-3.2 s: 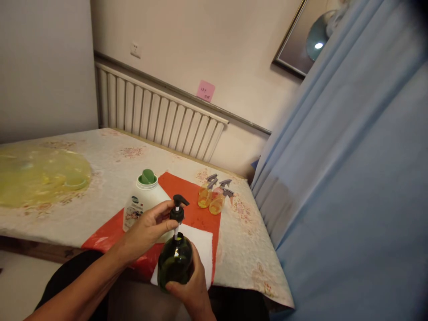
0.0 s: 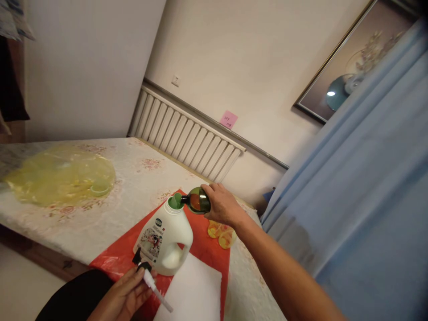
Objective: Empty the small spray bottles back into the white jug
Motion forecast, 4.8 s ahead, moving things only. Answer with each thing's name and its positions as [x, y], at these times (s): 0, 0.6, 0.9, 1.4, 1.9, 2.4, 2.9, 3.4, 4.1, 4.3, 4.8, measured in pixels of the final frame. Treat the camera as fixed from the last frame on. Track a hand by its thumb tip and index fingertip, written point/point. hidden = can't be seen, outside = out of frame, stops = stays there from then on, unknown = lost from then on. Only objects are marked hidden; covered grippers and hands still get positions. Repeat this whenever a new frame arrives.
dark green bottle: [199, 201] [198, 200] [197, 198] [195, 195] [193, 193] [192, 193] [192, 194] [195, 199] [209, 253] [213, 265] [209, 276]
black pump head: [143, 264] [143, 264] [142, 265] [142, 264] [142, 264] [143, 264] [143, 264] [142, 261] [158, 216] [169, 213] [196, 233]
left hand: [148, 267]/[150, 263] [148, 268]/[149, 263] [146, 268]/[150, 263] [147, 268]/[149, 264] [148, 268]/[148, 264] [149, 269]/[149, 265] [148, 269]/[150, 264] [149, 265]/[147, 262] [169, 220]/[166, 212] [180, 218]/[176, 208] [202, 242]/[198, 226]
right hand: [207, 212]/[201, 191] [208, 208]/[200, 189] [209, 204]/[199, 187] [208, 200]/[195, 183] [206, 196]/[191, 184] [204, 195]/[191, 185] [201, 195]/[190, 185] [207, 206]/[196, 189] [205, 279]/[215, 236] [209, 291]/[220, 245] [203, 306]/[216, 253]

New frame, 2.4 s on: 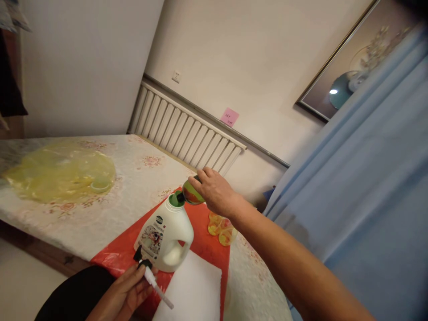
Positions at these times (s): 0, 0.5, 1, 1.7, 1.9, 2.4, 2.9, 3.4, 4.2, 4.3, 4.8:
dark green bottle: [193, 191] [193, 191] [196, 197] [210, 251] [213, 262] [210, 274] [208, 286] [211, 293] [209, 295] [208, 295] [210, 300]
black pump head: [144, 260] [144, 261] [143, 258] [159, 213] [170, 210] [197, 231] [206, 243] [207, 247] stops
left hand: [150, 266]/[149, 262] [149, 266]/[151, 261] [149, 262]/[148, 259] [170, 218]/[167, 209] [181, 216]/[177, 206] [203, 240]/[199, 224] [209, 254]/[211, 240] [210, 260]/[212, 240] [211, 253]/[212, 240] [212, 254]/[212, 240] [214, 258]/[215, 245]
right hand: [205, 192]/[192, 183] [203, 193]/[191, 182] [208, 203]/[197, 186] [206, 276]/[216, 234] [209, 288]/[221, 243] [204, 303]/[217, 250] [202, 313]/[212, 256] outside/[213, 261] outside/[211, 264] outside/[211, 264] outside/[209, 267]

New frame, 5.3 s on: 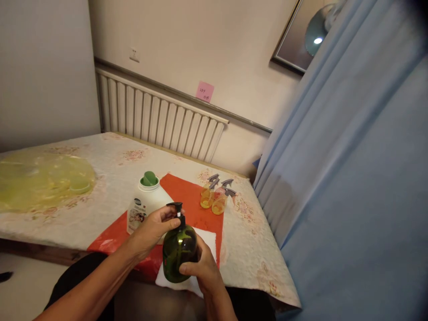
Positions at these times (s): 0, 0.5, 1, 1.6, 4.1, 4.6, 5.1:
dark green bottle: [179, 253] [182, 253] [182, 258] [179, 264] [162, 190] stops
black pump head: [179, 214] [179, 216] [179, 220] [184, 226] [161, 178] stops
ribbed yellow spray bottle: [218, 205] [218, 205] [218, 205] [218, 205] hidden hidden [209, 221]
left hand: [183, 219]/[184, 210] [186, 221]/[185, 214] [185, 226]/[185, 221] [187, 232]/[188, 227] unknown
right hand: [180, 273]/[184, 229] [181, 274]/[185, 232] [180, 278]/[185, 235] [175, 282]/[184, 239] unknown

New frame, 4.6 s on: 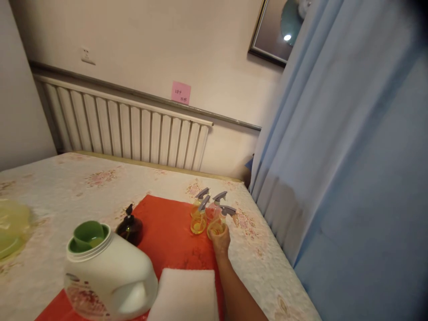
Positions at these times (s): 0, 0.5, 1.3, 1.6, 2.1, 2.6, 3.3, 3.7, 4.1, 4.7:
ribbed yellow spray bottle: hidden [198, 284] hidden hidden hidden hidden outside outside outside outside
grey trigger spray head: hidden [215, 234] outside outside outside outside outside outside outside outside

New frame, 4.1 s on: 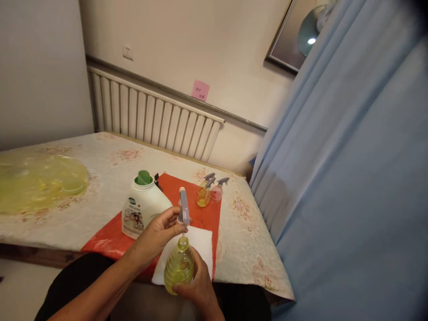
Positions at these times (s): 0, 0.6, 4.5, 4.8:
ribbed yellow spray bottle: [179, 268] [181, 265] [168, 183] [181, 208]
grey trigger spray head: [184, 208] [162, 197] [121, 261] [129, 237]
left hand: [189, 224]/[188, 217] [170, 207]/[171, 201] [125, 271]/[135, 266] [136, 245]/[144, 236]
right hand: [174, 290]/[183, 247] [175, 287]/[184, 245] [176, 189]/[171, 171] [178, 220]/[184, 196]

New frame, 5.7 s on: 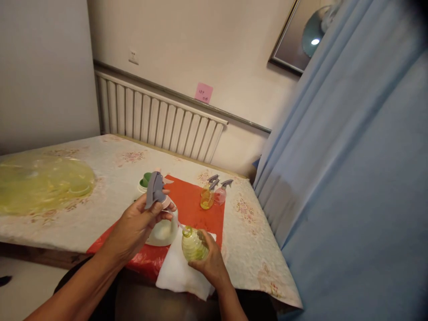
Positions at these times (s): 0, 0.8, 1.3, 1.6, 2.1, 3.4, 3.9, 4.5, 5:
ribbed yellow spray bottle: [195, 246] [183, 250] [182, 251] [182, 251] [181, 257] [178, 264] [180, 265] [178, 265] [182, 262]
grey trigger spray head: [155, 191] [172, 212] [167, 209] [170, 211] [169, 214] [166, 215] [168, 216] [163, 212] [165, 213]
left hand: [164, 200]/[167, 192] [176, 222]/[181, 213] [173, 219]/[177, 208] [174, 222]/[180, 214] [172, 224]/[179, 214] [171, 225]/[176, 221] stops
right hand: [191, 264]/[198, 229] [175, 269]/[185, 231] [174, 269]/[184, 230] [174, 270]/[184, 231] [173, 275]/[183, 235] [200, 249]/[182, 251] [200, 257]/[167, 269] [175, 285]/[186, 253] [209, 257]/[183, 261]

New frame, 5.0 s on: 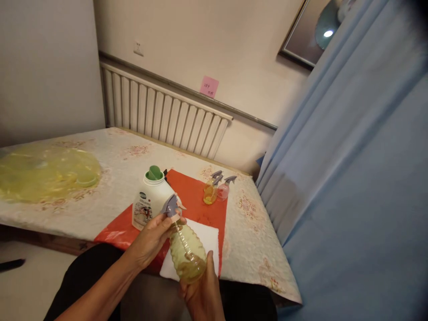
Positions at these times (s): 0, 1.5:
right hand: [213, 250]/[187, 252] [210, 253]/[180, 260]

